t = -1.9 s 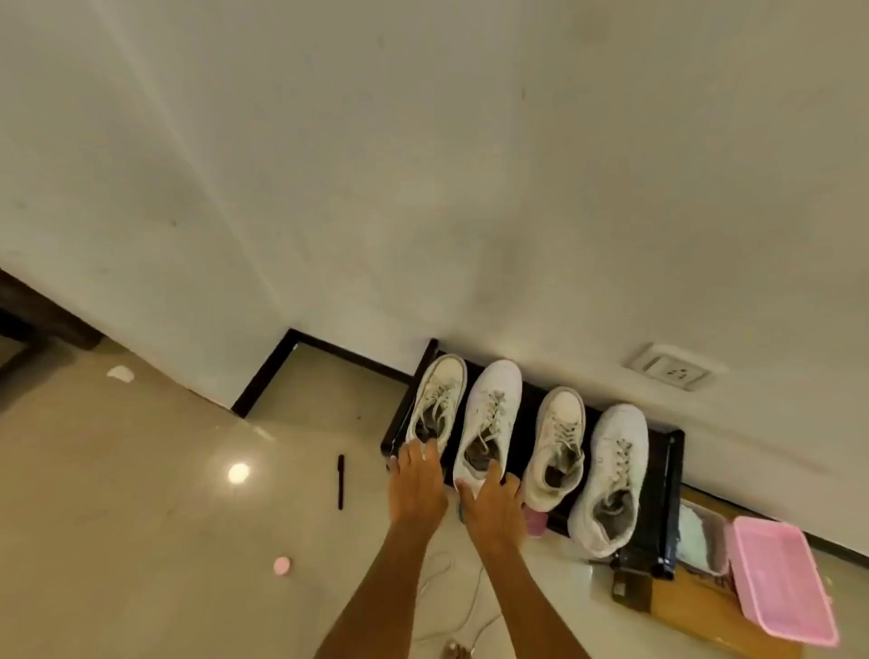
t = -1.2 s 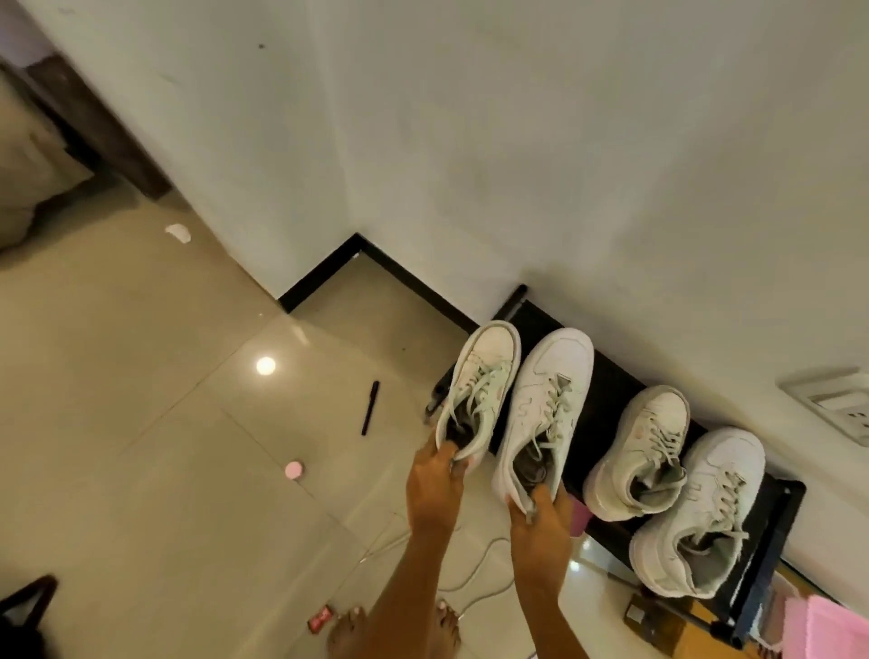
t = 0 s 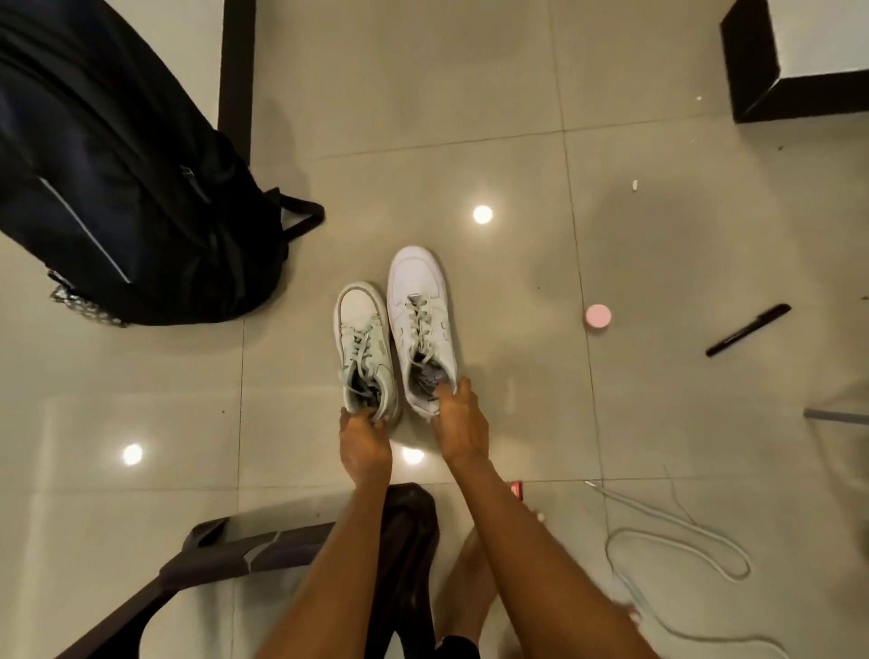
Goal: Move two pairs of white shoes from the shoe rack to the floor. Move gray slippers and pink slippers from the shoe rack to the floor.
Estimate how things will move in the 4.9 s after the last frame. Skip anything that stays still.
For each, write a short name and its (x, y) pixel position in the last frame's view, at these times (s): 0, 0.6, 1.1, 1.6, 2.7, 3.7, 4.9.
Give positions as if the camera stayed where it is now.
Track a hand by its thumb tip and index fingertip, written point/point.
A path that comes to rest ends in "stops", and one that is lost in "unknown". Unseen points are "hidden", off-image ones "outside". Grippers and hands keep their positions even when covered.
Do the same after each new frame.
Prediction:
cream-white sneaker: (365, 352) (386, 351) stops
cream-white sneaker: outside outside outside outside (601, 358) (487, 329) (491, 334)
bright white sneaker: outside outside outside outside (697, 351) (558, 312) (572, 322)
left hand: (379, 423)/(375, 416) (832, 481)/(787, 433) unknown
right hand: (438, 408)/(441, 379) outside/(864, 515) unknown

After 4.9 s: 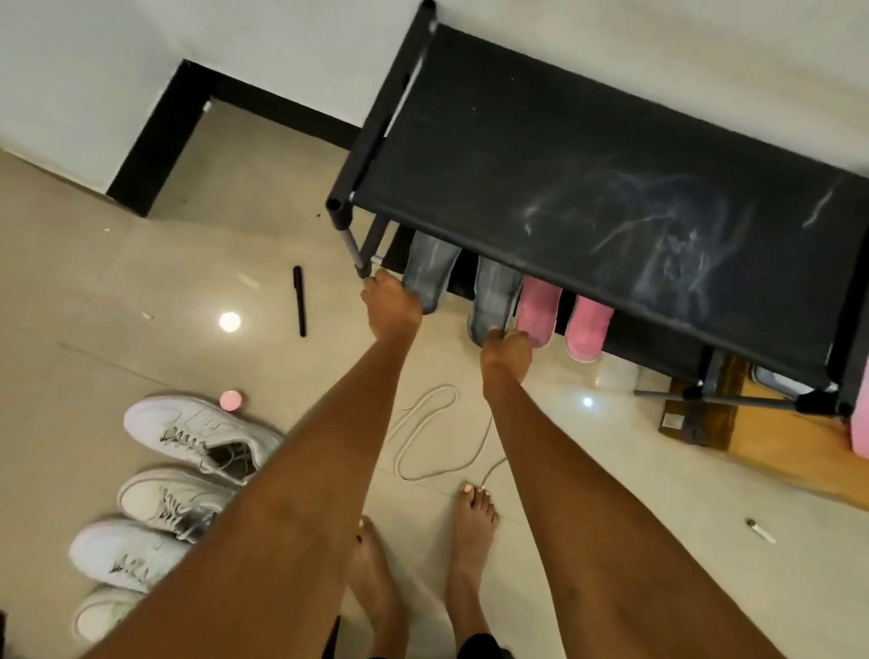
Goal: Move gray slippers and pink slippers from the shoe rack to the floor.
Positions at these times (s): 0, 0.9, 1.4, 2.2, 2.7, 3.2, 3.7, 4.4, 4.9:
gray slipper with bow: (429, 269) (549, 425) (702, 583) (675, 617) (736, 565) (755, 587) stops
plain gray slipper: (493, 299) (612, 452) (748, 651) outside (750, 629) (749, 639) (744, 635) stops
left hand: (404, 285)/(382, 273) (470, 455)/(482, 445) (632, 556)/(635, 554) (622, 583)/(624, 578) (680, 527)/(685, 526) (709, 553)/(707, 532) (712, 561)/(714, 535) (606, 384)/(593, 385) (565, 295)/(524, 291)
right hand: (501, 328)/(510, 336) (546, 505)/(551, 504) (658, 653)/(668, 658) outside (683, 616)/(686, 615) (690, 629)/(693, 630) (700, 647)/(686, 639) (632, 413)/(620, 410) (600, 306)/(605, 314)

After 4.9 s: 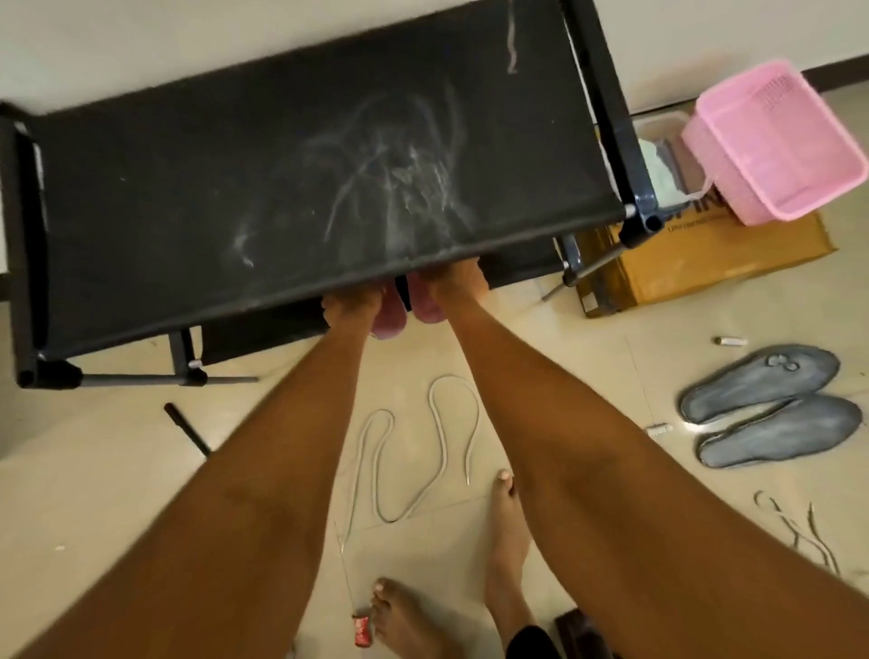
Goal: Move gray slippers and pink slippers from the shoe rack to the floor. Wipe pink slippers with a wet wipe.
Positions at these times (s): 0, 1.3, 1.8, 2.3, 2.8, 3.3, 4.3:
pink slipper: (388, 312) (656, 496) (643, 495) stops
pink slipper: (426, 296) (682, 544) (695, 537) stops
white wet wipe: (661, 171) (661, 171) (661, 171) (661, 171) (661, 171) (643, 163) (781, 392)
left hand: (388, 268)/(361, 287) (631, 493)/(629, 479) (661, 487)/(651, 466) (694, 316)/(679, 315) (646, 184)/(631, 163) (646, 186)/(630, 155) (759, 386)/(751, 378)
right hand: (415, 261)/(434, 260) (668, 567)/(653, 560) (700, 555)/(697, 542) (726, 346)/(706, 335) (705, 184)/(702, 185) (674, 164)/(682, 155) (802, 408)/(788, 395)

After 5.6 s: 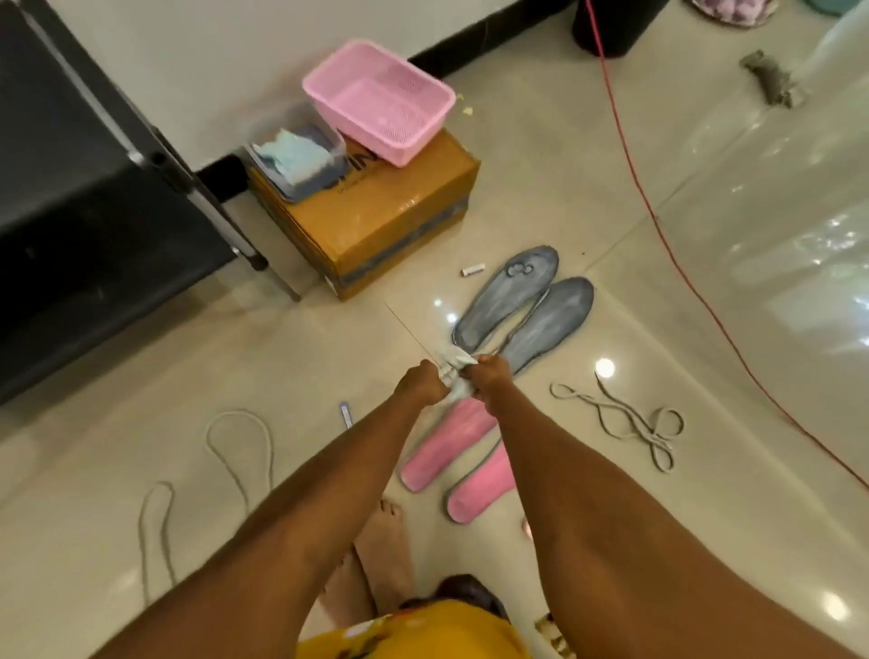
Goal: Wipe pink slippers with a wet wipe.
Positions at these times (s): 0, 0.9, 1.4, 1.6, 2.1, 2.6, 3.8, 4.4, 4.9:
pink slipper: (447, 443) (429, 357) hidden hidden hidden outside hidden hidden hidden
white wet wipe: (456, 367) (455, 280) hidden hidden hidden hidden hidden hidden hidden
left hand: (447, 387)/(427, 373) (415, 353)/(425, 330) unknown
right hand: (459, 378)/(460, 373) (454, 294)/(456, 287) unknown

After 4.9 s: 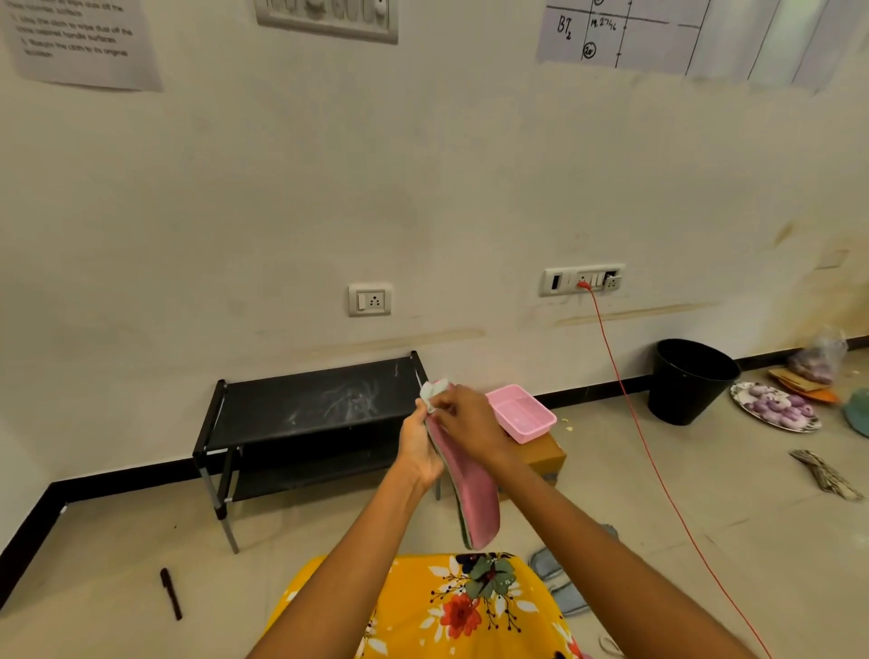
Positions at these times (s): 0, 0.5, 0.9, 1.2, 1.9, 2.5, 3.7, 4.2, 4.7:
pink slipper: (464, 473) (461, 473) (457, 452) (450, 460) (434, 461) (450, 453) (422, 446) (427, 456) (434, 471)
white wet wipe: (434, 393) (454, 407) (467, 414) (481, 420) (432, 455) (446, 445) (426, 479) (453, 445) (424, 468)
left hand: (421, 399)/(453, 396) (429, 409)/(463, 409) (424, 407)/(459, 409) (411, 406)/(442, 408) (424, 419)/(456, 425) (434, 421)/(464, 425) (408, 418)/(452, 417) (418, 419)/(441, 420) (397, 413)/(454, 433)
right hand: (439, 407)/(433, 404) (455, 410)/(450, 412) (465, 417)/(463, 411) (484, 416)/(481, 414) (432, 459)/(427, 454) (447, 427)/(443, 430) (423, 463)/(426, 459) (449, 423)/(448, 420) (424, 449)/(427, 447)

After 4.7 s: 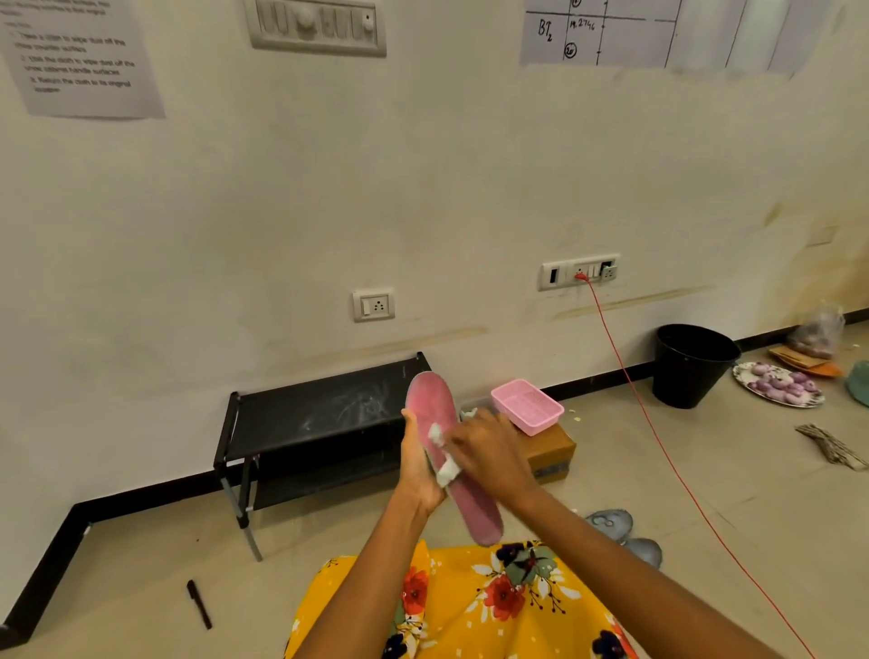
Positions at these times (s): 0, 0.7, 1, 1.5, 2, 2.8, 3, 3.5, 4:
pink slipper: (452, 458) (447, 456) (446, 463) (428, 450) (414, 431) (410, 431) (419, 430) (408, 425) (405, 426)
white wet wipe: (443, 455) (430, 440) (446, 413) (453, 453) (428, 477) (436, 482) (453, 431) (427, 461) (418, 464)
left hand: (413, 406)/(468, 421) (407, 401)/(460, 413) (411, 406)/(462, 413) (387, 406)/(444, 409) (396, 418)/(444, 422) (397, 414)/(441, 420) (405, 411)/(447, 416) (398, 417)/(445, 421) (393, 413)/(442, 415)
right hand: (441, 437)/(444, 436) (434, 419)/(431, 421) (451, 396)/(448, 391) (455, 439)/(450, 433) (422, 462)/(420, 464) (427, 461)/(429, 470) (453, 417)/(450, 411) (430, 455)/(433, 454) (425, 475)/(426, 475)

